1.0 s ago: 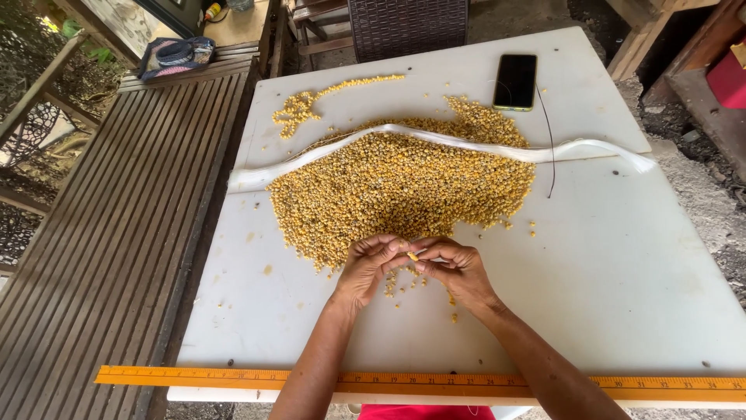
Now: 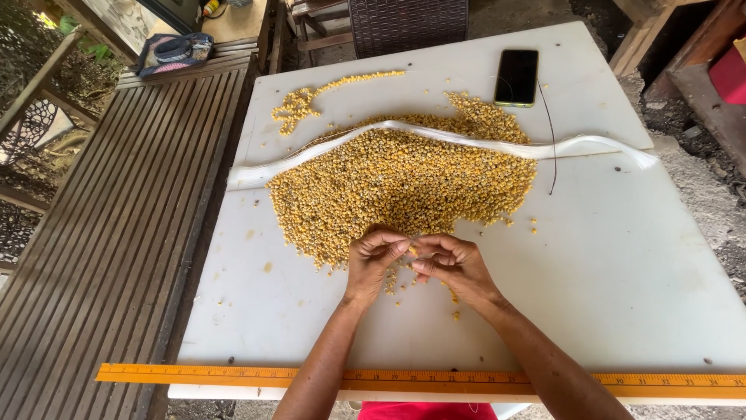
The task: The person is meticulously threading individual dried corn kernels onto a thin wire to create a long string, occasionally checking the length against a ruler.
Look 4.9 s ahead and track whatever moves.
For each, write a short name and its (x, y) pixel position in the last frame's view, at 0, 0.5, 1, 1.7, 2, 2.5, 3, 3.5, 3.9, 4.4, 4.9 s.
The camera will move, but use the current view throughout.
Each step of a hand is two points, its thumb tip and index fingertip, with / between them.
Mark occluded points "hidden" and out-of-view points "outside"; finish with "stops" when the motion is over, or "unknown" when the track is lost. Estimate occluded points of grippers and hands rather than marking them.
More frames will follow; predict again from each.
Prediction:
left hand: (407, 242)/(406, 239) (408, 270)/(409, 260) (400, 243)/(403, 237) (406, 246)/(410, 241) (408, 242)/(411, 234) (452, 242)/(460, 208) (333, 170)/(332, 169) (369, 178)/(349, 175) (378, 228)/(373, 228) (400, 242)/(400, 246) (395, 276)/(393, 273)
right hand: (413, 263)/(413, 243) (432, 248)/(435, 246) (415, 262)/(416, 261) (411, 268)/(413, 263) (419, 259)/(422, 253) (454, 232)/(461, 224) (450, 232)/(454, 229) (446, 235)/(450, 231) (440, 241)/(444, 237) (429, 250)/(433, 244) (429, 251)/(433, 247)

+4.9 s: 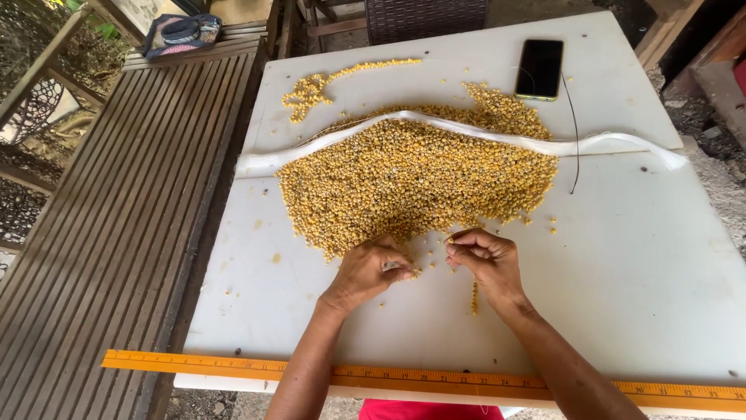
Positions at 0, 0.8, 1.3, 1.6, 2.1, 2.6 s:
left hand: (409, 272)/(407, 269) (410, 248)/(411, 249) (422, 240)/(422, 240) (415, 229)/(420, 231) (420, 232)/(425, 239) (431, 245)/(436, 242)
right hand: (445, 248)/(449, 244) (459, 237)/(462, 235) (451, 241)/(453, 239) (432, 261)/(433, 258) (429, 264)/(431, 262) (444, 243)/(446, 240)

